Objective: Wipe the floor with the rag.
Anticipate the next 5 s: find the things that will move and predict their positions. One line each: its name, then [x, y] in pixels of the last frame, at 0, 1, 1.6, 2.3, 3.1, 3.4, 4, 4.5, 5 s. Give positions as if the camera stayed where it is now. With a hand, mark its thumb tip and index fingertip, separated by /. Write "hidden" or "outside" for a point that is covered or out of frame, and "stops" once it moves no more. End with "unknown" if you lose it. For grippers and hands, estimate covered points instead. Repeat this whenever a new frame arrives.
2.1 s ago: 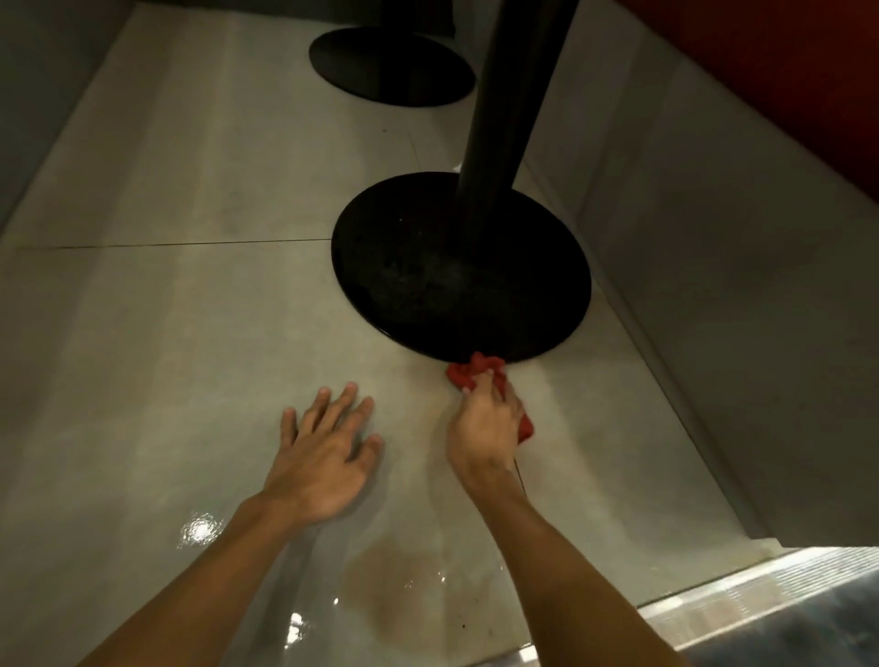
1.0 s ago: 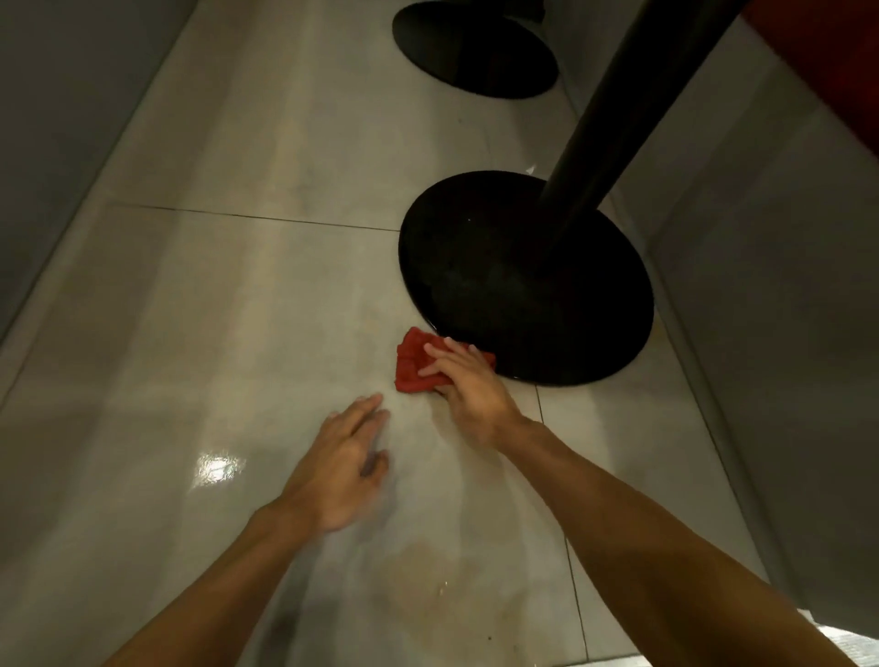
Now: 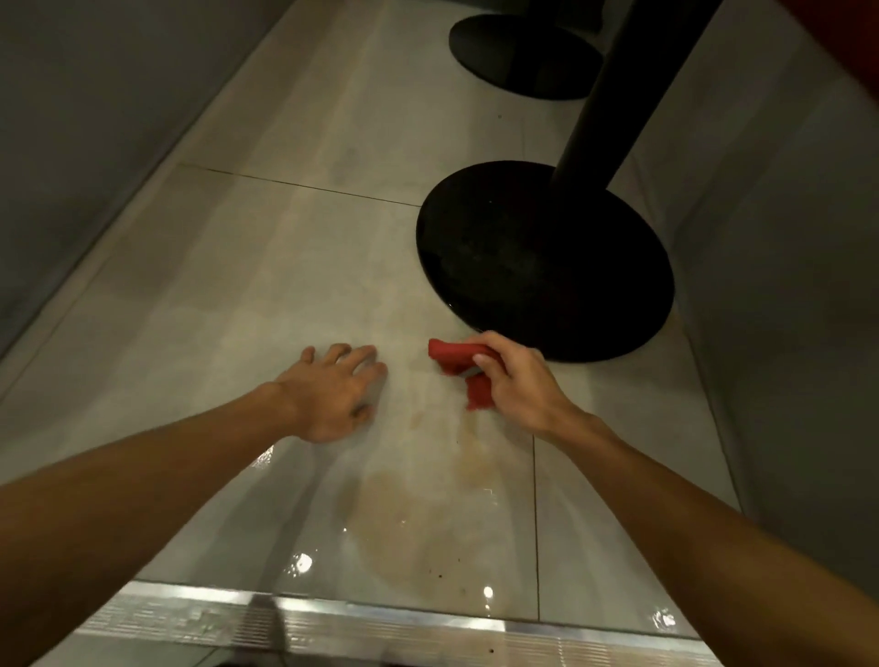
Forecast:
red rag: [468, 366] [386, 386] [447, 526] [494, 431] [513, 561] [472, 569] [412, 548] [342, 508] [489, 568]
left hand: [373, 407]/[384, 363] [370, 404]/[388, 373] [455, 542]/[451, 508] [499, 444]/[510, 413] [516, 597]/[549, 571] [428, 616]/[488, 601] [400, 574]/[441, 562] [340, 549]/[363, 510] [512, 604]/[501, 525]
right hand: [475, 354]/[458, 343] [531, 464]/[525, 429] [528, 466]/[523, 429] [567, 482]/[567, 442] [579, 484]/[567, 443] stops

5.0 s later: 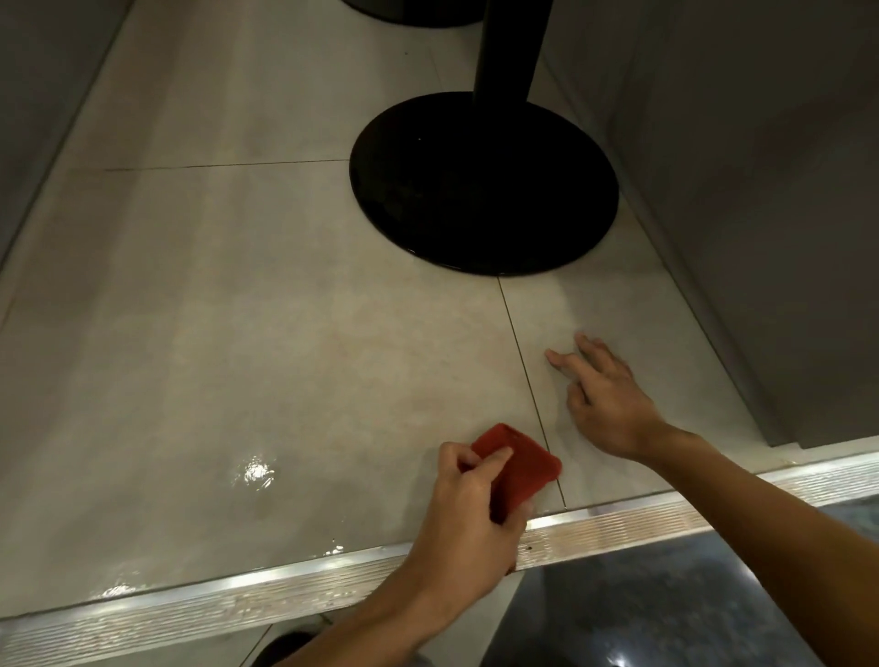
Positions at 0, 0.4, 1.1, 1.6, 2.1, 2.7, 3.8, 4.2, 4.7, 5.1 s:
red rag: [508, 473] [517, 492] [525, 519] [531, 466] [498, 482] [573, 498] [561, 428] [379, 287] [460, 427] [596, 521]
left hand: [538, 496]/[510, 432] [443, 431]/[450, 399] [412, 427]/[397, 366] [414, 427]/[397, 365] [413, 427]/[396, 364] [414, 426]/[396, 365] [368, 386]/[362, 348] [333, 376]/[322, 333] [325, 369]/[323, 338] [338, 370]/[324, 338]
right hand: [572, 384]/[552, 347] [537, 580]/[485, 500] [561, 566]/[501, 517] [554, 461]/[518, 446] [517, 524]/[472, 489] [582, 473]/[545, 463] [567, 408]/[537, 400] [384, 297]/[370, 285] [476, 452]/[448, 445] [608, 512]/[588, 513]

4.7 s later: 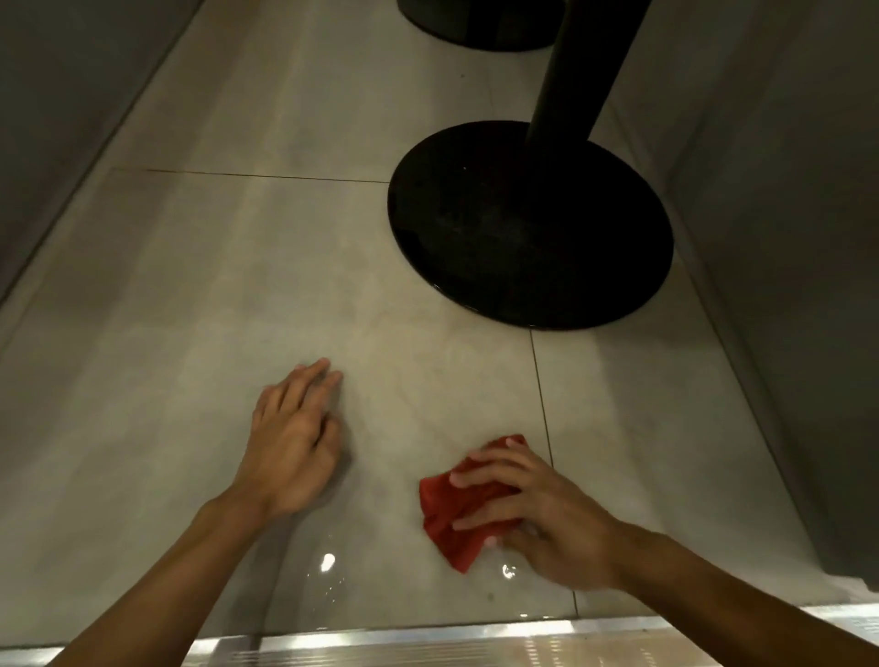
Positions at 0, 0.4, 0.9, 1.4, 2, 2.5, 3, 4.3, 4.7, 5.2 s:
red rag: [470, 502] [611, 635] [469, 370] [428, 464] [624, 638] [471, 323] [418, 299] [446, 315] [503, 337] [370, 275]
left hand: [333, 415]/[336, 375] [346, 418]/[338, 374] [350, 422]/[354, 373] [337, 422]/[341, 372] [377, 410]/[371, 375] [397, 370]/[392, 328] [396, 373]/[389, 334] [403, 371]/[393, 323] [381, 367]/[373, 334] [373, 368]/[372, 327]
right hand: [484, 536]/[454, 521] [626, 625]/[602, 625] [473, 357]/[448, 338] [440, 495]/[398, 460] outside [489, 315]/[458, 298] [437, 328]/[418, 278] [470, 349]/[449, 295] [506, 337]/[484, 312] [390, 291]/[357, 269]

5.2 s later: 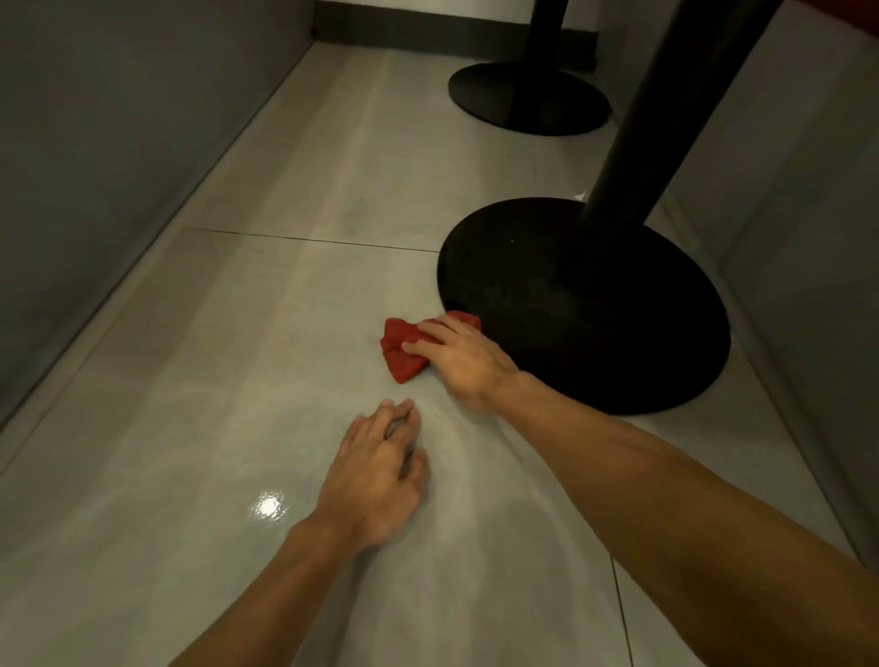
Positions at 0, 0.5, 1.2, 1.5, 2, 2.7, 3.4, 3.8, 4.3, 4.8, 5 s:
red rag: [419, 344] [512, 416] [472, 376] [505, 450] outside [581, 451] [635, 448] [675, 568] outside outside outside
left hand: [423, 448]/[419, 399] [421, 452]/[418, 401] [417, 454]/[419, 406] [410, 457]/[417, 409] [438, 457]/[426, 417] [480, 452]/[472, 415] [481, 460]/[471, 418] [480, 458]/[472, 417] [513, 478]/[501, 427] [523, 528]/[513, 464] [524, 525]/[515, 464]
right hand: [438, 362]/[405, 337] [542, 447]/[510, 400] [498, 392]/[470, 369] [518, 477]/[498, 457] outside [610, 460]/[581, 427] [657, 489]/[634, 432] [689, 617]/[669, 562] outside outside outside

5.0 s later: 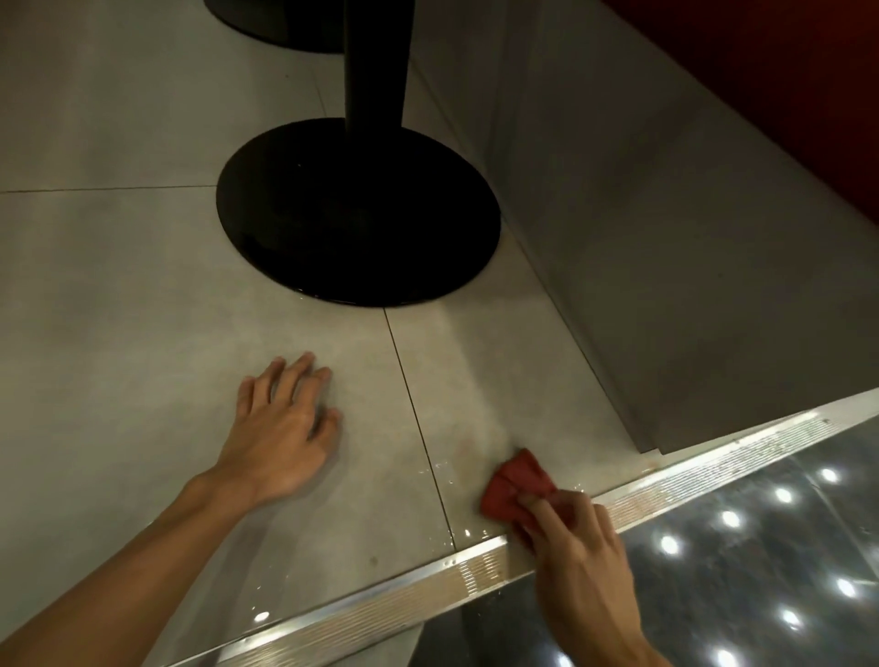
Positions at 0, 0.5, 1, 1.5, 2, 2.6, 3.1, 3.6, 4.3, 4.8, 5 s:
red rag: [519, 494] [446, 545] [480, 421] [387, 550] [525, 479] [352, 580] [416, 454] [326, 602] [504, 558] [344, 565] [376, 599]
left hand: [333, 410]/[326, 366] [329, 409]/[326, 365] [327, 409]/[326, 364] [335, 408]/[326, 364] [314, 445]/[314, 392] [316, 441]/[314, 393] [300, 443]/[313, 402] [300, 441]/[314, 401] [301, 448]/[311, 404] stops
right hand: [517, 542]/[519, 506] [443, 526]/[424, 510] [490, 466]/[472, 421] [391, 566]/[371, 541] [546, 519]/[521, 474] outside/[344, 598] [425, 483]/[406, 459] [346, 634]/[304, 617] [536, 572]/[494, 570] [370, 605]/[330, 581] [395, 630]/[365, 620]

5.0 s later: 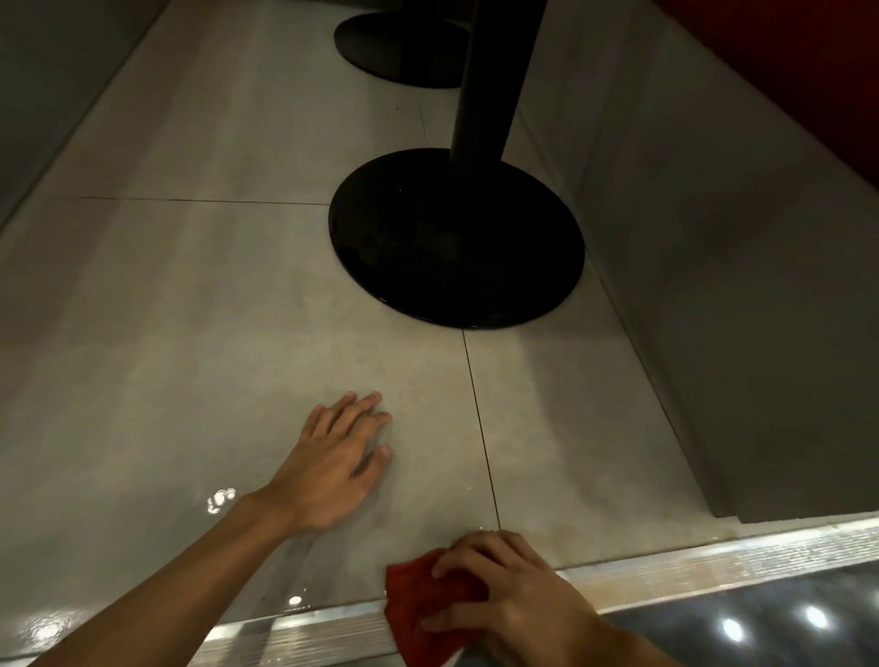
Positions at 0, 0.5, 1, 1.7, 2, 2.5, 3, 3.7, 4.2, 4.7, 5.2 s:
red rag: [431, 604] [549, 570] [331, 281] [427, 337] [482, 352] [398, 392] [310, 255] [351, 303] [438, 346] [362, 284] [378, 323]
left hand: [385, 447]/[390, 409] [374, 432]/[386, 401] [323, 378]/[322, 346] [320, 376]/[322, 342] [323, 380]/[324, 346] [408, 384]/[413, 347] [301, 260]/[299, 258] [390, 300]/[371, 280] [471, 362]/[469, 334] [355, 286]/[355, 268] [419, 331]/[413, 322]
right hand: [446, 638]/[419, 621] [553, 547]/[540, 551] [342, 281]/[329, 272] [446, 363]/[425, 317] [494, 377]/[476, 342] [386, 371]/[384, 358] [474, 314]/[465, 296] [483, 315]/[464, 295] [489, 314]/[466, 295] [493, 314]/[472, 298] [497, 314]/[474, 299]

